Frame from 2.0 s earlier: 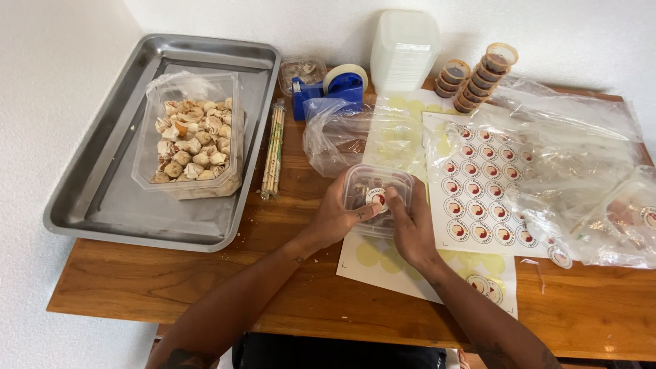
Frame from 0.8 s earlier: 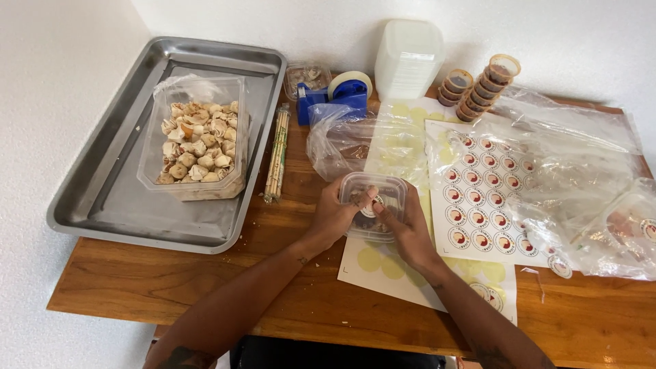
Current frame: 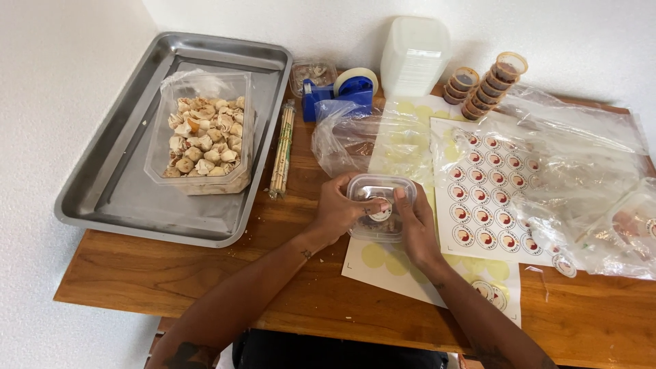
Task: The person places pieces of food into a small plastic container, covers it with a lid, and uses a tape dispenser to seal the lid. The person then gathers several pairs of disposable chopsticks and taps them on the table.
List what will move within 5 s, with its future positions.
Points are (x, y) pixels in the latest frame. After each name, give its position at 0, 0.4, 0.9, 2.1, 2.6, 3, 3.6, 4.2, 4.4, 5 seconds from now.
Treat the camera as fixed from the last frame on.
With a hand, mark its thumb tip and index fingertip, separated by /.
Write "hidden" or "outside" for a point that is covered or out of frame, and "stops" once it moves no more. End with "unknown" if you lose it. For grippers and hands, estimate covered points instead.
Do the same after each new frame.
small clear lidded container with round sticker: (380, 206) (380, 203) (382, 199) (379, 200) (428, 174) (404, 167) (394, 169) (407, 157) stops
clear plastic bag: (361, 140) (361, 140) (361, 140) (361, 140) (361, 140) (356, 158) (369, 168) (374, 156) stops
bundle of wrapped chopsticks: (283, 150) (283, 150) (283, 150) (283, 150) (283, 150) (283, 150) (283, 150) (283, 150) (283, 150) (302, 144)
left hand: (391, 206)/(375, 181) (387, 191)/(374, 177) (390, 214)/(382, 181) (391, 189)/(373, 177) (358, 193)/(378, 155) (366, 198)/(373, 194) (381, 217)/(389, 213) (345, 191)/(357, 174) (305, 154)/(290, 157) (314, 160)/(293, 160)
right hand: (396, 186)/(388, 173) (376, 197)/(384, 178) (381, 199)/(387, 179) (380, 203)/(402, 173) (443, 187)/(452, 166) (433, 178)/(423, 164) (419, 182)/(413, 175) (424, 175)/(449, 159) (417, 186)/(443, 158) (400, 207)/(384, 203)

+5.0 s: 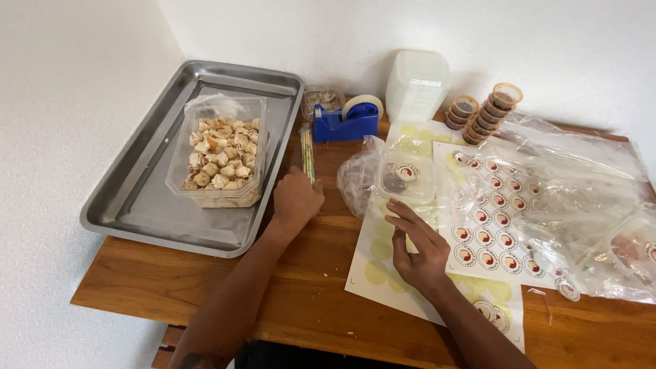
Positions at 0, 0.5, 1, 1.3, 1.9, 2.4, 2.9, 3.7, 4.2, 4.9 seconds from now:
bundle of wrapped chopsticks: (309, 164) (364, 178) (372, 217) (369, 226) (378, 225) (382, 226) (373, 223) (372, 223) (370, 223) (358, 210)
thin rubber band: hidden hidden (381, 223) (375, 232) (388, 234) (399, 235) (385, 231) (389, 235) (389, 233) (372, 218)
left hand: (319, 180)/(300, 181) (355, 197)/(351, 183) (348, 197)/(351, 191) (357, 224)/(361, 213) (362, 222)/(365, 215) (367, 222)/(370, 215) (356, 212)/(357, 208) (354, 211)/(356, 207) (352, 208)/(352, 206) (331, 190)/(331, 192)
right hand: (399, 225)/(384, 220) (392, 228)/(389, 212) (390, 231)/(403, 231) (362, 253)/(372, 218) (389, 238)/(388, 222) (407, 236)/(415, 234) (371, 243)/(382, 217) (376, 235)/(384, 223) (372, 239)/(381, 215) (397, 233)/(404, 231)

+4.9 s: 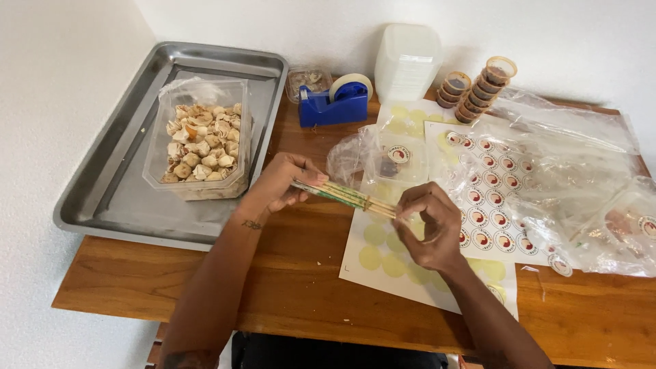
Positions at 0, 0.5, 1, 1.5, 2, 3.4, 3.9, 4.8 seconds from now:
bundle of wrapped chopsticks: (351, 198) (356, 204) (361, 202) (354, 199) (352, 205) (353, 188) (349, 157) (406, 203)
thin rubber band: (366, 204) (374, 207) (383, 210) (379, 208) hidden (402, 196) (423, 190) hidden
left hand: (322, 176)/(322, 178) (331, 184)/(331, 183) (334, 181)/(332, 183) (319, 174)/(320, 173) (329, 183)/(329, 181) (321, 171)/(319, 172) (314, 156)/(316, 154) (375, 203)/(375, 190)
right hand: (391, 219)/(399, 216) (371, 218)/(377, 204) (366, 230)/(381, 190) (383, 218)/(387, 200) (370, 221)/(375, 201) (396, 204)/(403, 190) (428, 186)/(424, 179) (402, 192)/(394, 197)

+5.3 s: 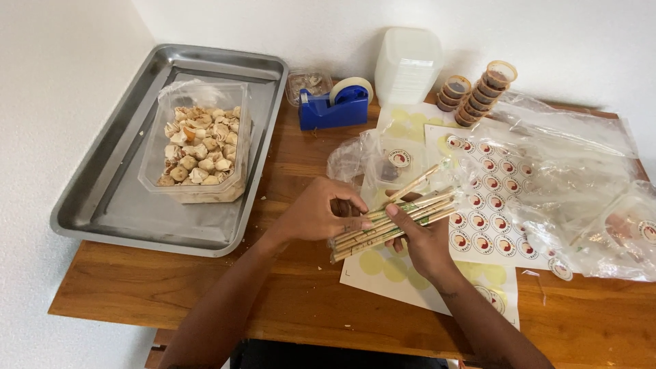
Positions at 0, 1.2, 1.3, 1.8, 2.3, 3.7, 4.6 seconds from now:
bundle of wrapped chopsticks: (395, 221) (355, 173) (349, 166) (330, 163) (267, 134) (401, 241) (364, 224)
single wrapped pair of chopsticks: hidden (366, 183) (363, 180) (356, 171) (363, 190) (327, 217) (327, 217)
left hand: (371, 225)/(371, 215) (366, 197)/(369, 179) (367, 191)/(366, 173) (356, 177)/(351, 157) (288, 137)/(294, 127) (381, 235)/(383, 222) (358, 229)/(355, 223)
right hand: (387, 204)/(387, 195) (379, 222)/(392, 191) (364, 232)/(375, 200) (369, 223)/(367, 223) (403, 210)/(396, 212) (438, 240)/(374, 225) (379, 223)/(376, 226)

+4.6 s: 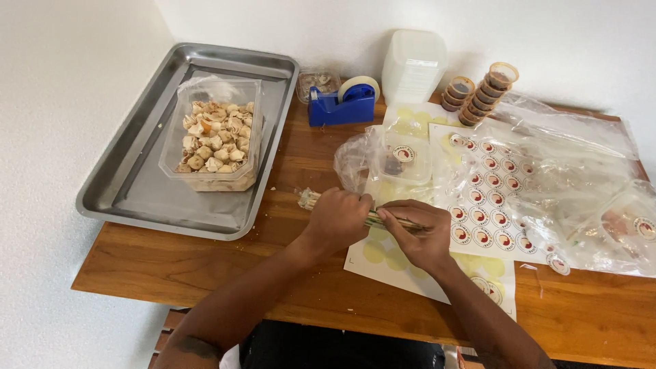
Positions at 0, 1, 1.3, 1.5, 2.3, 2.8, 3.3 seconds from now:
bundle of wrapped chopsticks: (367, 213) (378, 210) (378, 203) (380, 204) (381, 211) (376, 205) (354, 170)
left hand: (361, 220)/(358, 214) (349, 210)/(347, 204) (370, 212)/(362, 193) (363, 181)/(365, 185) (373, 219)/(383, 198) (367, 214)/(371, 199) (341, 183)/(336, 177)
right hand: (381, 211)/(377, 213) (385, 219)/(389, 209) (390, 216)/(399, 194) (396, 213)/(403, 194) (403, 203)/(402, 198) (389, 215)/(393, 200) (425, 196)/(397, 180)

